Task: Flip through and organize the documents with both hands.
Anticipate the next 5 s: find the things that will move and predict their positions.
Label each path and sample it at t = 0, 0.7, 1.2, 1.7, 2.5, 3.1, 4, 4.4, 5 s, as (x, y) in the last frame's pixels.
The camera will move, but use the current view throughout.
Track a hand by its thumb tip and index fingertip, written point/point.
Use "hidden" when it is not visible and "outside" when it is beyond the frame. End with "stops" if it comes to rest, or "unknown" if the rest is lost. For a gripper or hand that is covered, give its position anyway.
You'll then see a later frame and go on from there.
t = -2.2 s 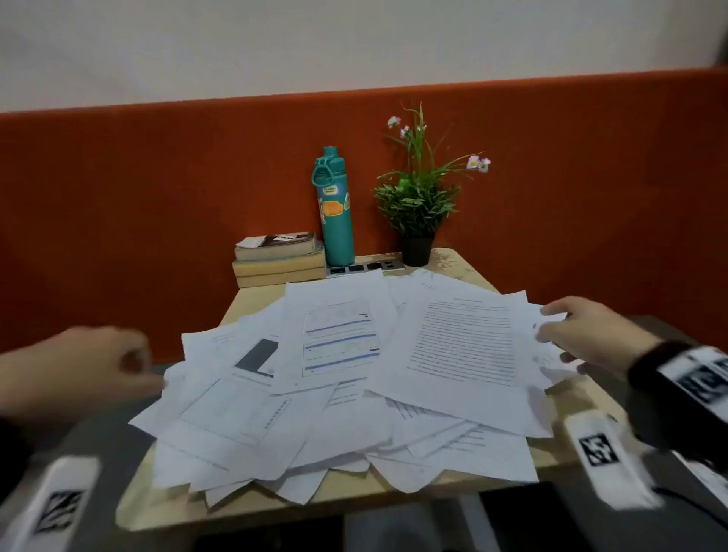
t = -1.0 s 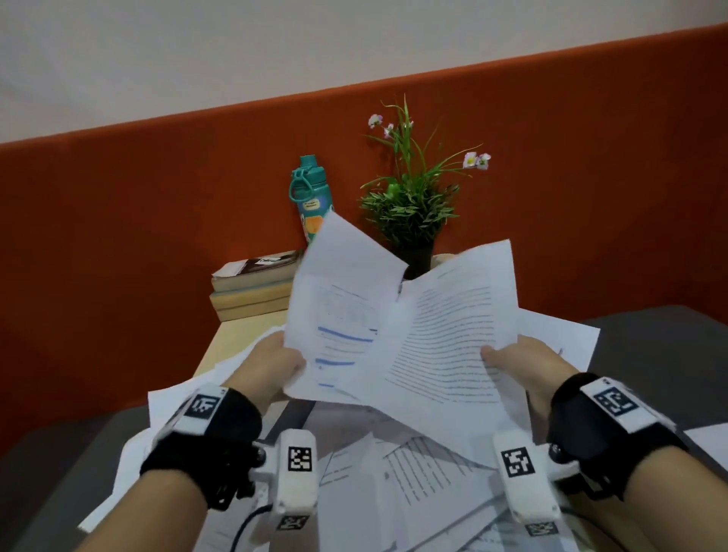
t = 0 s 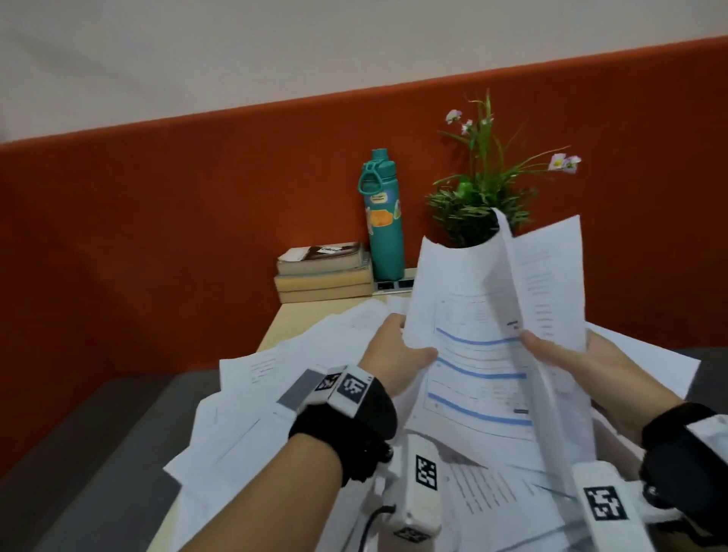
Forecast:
stack of white printed documents: (500, 347) (507, 350) (508, 359) (508, 348) (470, 336) (504, 345) hidden hidden (559, 341)
left hand: (434, 346)/(415, 326) (288, 404)/(261, 394) (303, 409)/(300, 404) (241, 253)/(238, 242) (394, 314)/(369, 309) (289, 402)/(252, 400) unknown
right hand: (524, 336)/(510, 315) (543, 362)/(543, 356) (545, 371)/(548, 367) (548, 351)/(539, 341) (506, 325)/(505, 308) (540, 337)/(542, 323) unknown

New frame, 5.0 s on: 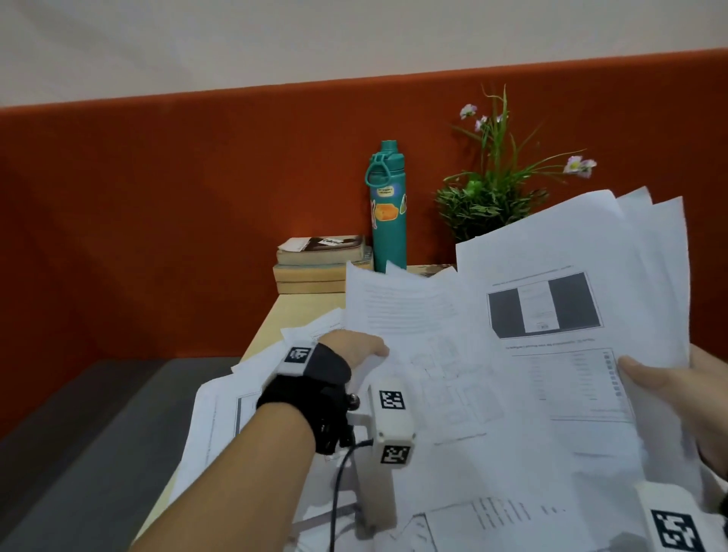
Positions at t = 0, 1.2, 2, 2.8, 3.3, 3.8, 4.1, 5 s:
stack of white printed documents: (563, 347) (449, 332) (318, 383) (333, 383) (333, 383) (336, 384) (322, 376) (313, 379)
left hand: (396, 348)/(376, 349) (373, 330)/(371, 320) (268, 383)/(281, 365) (289, 380)/(299, 360) (288, 382)/(298, 361) (289, 383)/(297, 363) (272, 380)/(282, 360) (262, 386)/(274, 367)
right hand: (613, 358)/(609, 337) (528, 303)/(511, 285) (538, 355)/(570, 344) (551, 398)/(590, 391) (584, 388)/(609, 380) (600, 395)/(644, 398) (600, 326)/(610, 324) (528, 362)/(526, 349)

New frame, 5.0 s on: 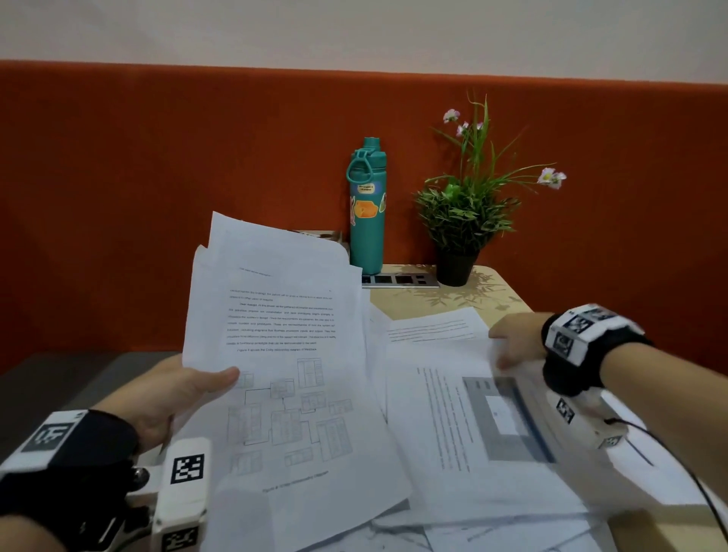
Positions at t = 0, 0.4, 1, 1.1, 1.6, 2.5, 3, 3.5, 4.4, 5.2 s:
stack of white printed documents: (287, 376) (322, 368) (366, 380) (365, 373) (477, 338) (490, 334) (493, 332) (492, 337) (384, 284) (259, 291)
left hand: (233, 383)/(245, 363) (271, 364)/(274, 341) (328, 342)/(322, 340) (331, 364)/(328, 335) (270, 384)/(242, 360) (245, 350)/(241, 352) (292, 364)/(283, 358) (234, 255)/(240, 250) (322, 297)/(306, 274) (218, 324)/(220, 312)
right hand: (498, 362)/(496, 349) (576, 195)/(573, 192) (435, 358)/(429, 359) (430, 345)/(434, 347) (514, 334)/(499, 322) (525, 340)/(506, 324) (520, 340)/(510, 334) (525, 346)/(515, 346) (439, 302)/(439, 283) (499, 401)/(524, 392)

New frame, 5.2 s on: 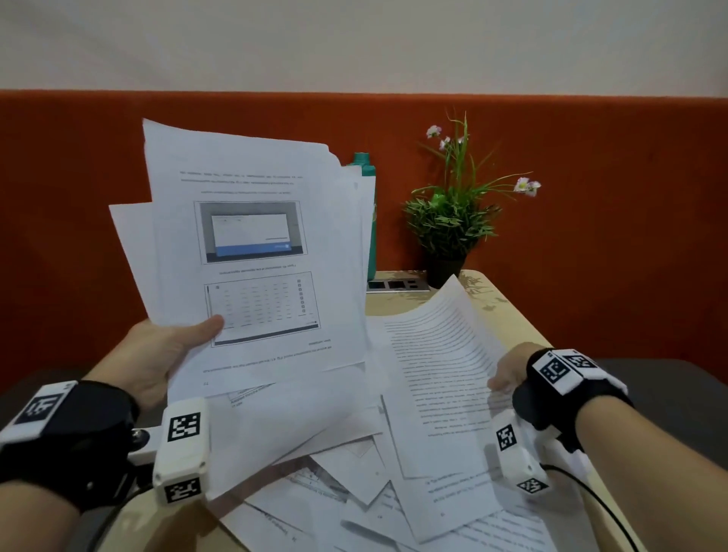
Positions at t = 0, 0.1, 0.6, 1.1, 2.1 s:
stack of white printed documents: (262, 296) (255, 297) (290, 324) (358, 312) (285, 302)
left hand: (225, 326)/(225, 316) (223, 325)/(221, 313) (250, 345)/(246, 334) (299, 335)/(300, 328) (245, 325)/(251, 305)
right hand: (487, 393)/(511, 385) (472, 389)/(510, 382) (540, 249)/(537, 239) (430, 321)/(422, 306) (500, 399)/(538, 402)

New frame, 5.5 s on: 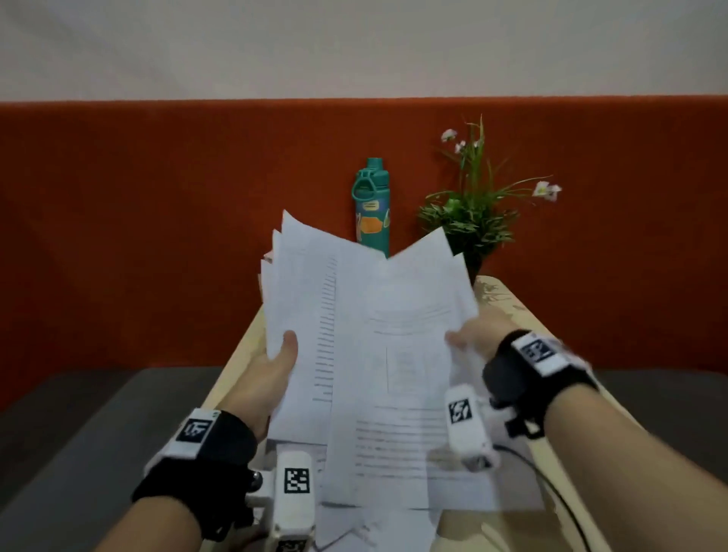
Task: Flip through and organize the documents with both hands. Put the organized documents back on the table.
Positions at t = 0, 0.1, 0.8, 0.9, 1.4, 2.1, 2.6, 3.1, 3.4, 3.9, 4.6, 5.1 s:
stack of white printed documents: (375, 359) (370, 372) (485, 306) (492, 307) (493, 320) (420, 291) (407, 262) (411, 267) (402, 265) (402, 270) (400, 270) (410, 285)
left hand: (299, 328)/(299, 319) (320, 333)/(309, 332) (330, 412)/(275, 381) (321, 433)/(272, 387) (265, 245)/(267, 227) (357, 314)/(344, 291) (360, 243)/(342, 222) (344, 236)/(318, 224) (339, 244)/(316, 229) (339, 288)/(330, 281) (338, 265)/(333, 255) (459, 212)/(443, 113)
right hand: (450, 330)/(458, 321) (432, 348)/(439, 343) (530, 317)/(507, 291) (547, 322)/(519, 293) (528, 323)/(533, 311) (470, 296)/(470, 279) (453, 243)/(466, 223) (478, 220)/(499, 214) (476, 229)/(492, 215) (474, 241)/(475, 238) (450, 255)/(451, 247) (440, 266)/(437, 250)

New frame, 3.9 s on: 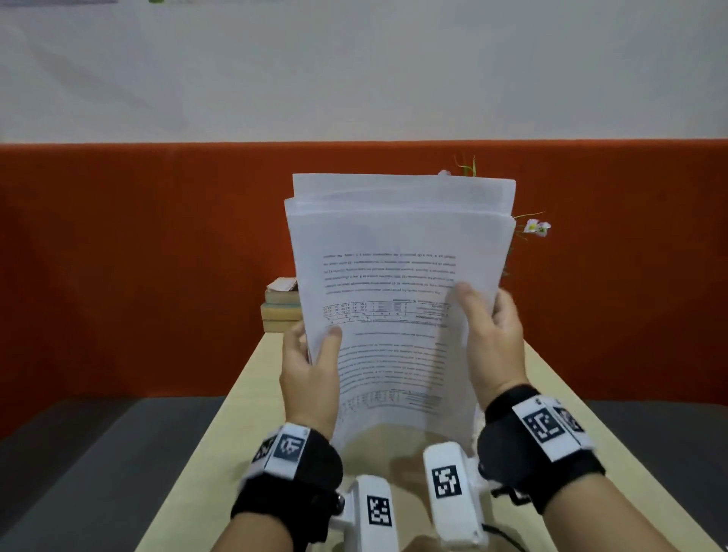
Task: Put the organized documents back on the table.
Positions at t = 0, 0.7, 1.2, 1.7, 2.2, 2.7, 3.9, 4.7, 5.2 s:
stack of white printed documents: (398, 305) (397, 305) (406, 320) (407, 326) (396, 302) (389, 357) (387, 313) (392, 323) (391, 321)
left hand: (338, 323)/(331, 315) (338, 300)/(334, 290) (449, 255)/(433, 166) (410, 257)/(412, 248) (298, 284)/(297, 276) (305, 340)/(297, 333) (321, 300)/(312, 289) (329, 289)/(303, 270) (312, 306)/(308, 291)
right hand: (465, 279)/(467, 275) (443, 292)/(445, 283) (434, 302)/(431, 286) (440, 301)/(444, 288) (474, 293)/(484, 277) (483, 335)/(479, 321) (434, 276)/(444, 262) (453, 277)/(467, 266) (465, 289)/(453, 282)

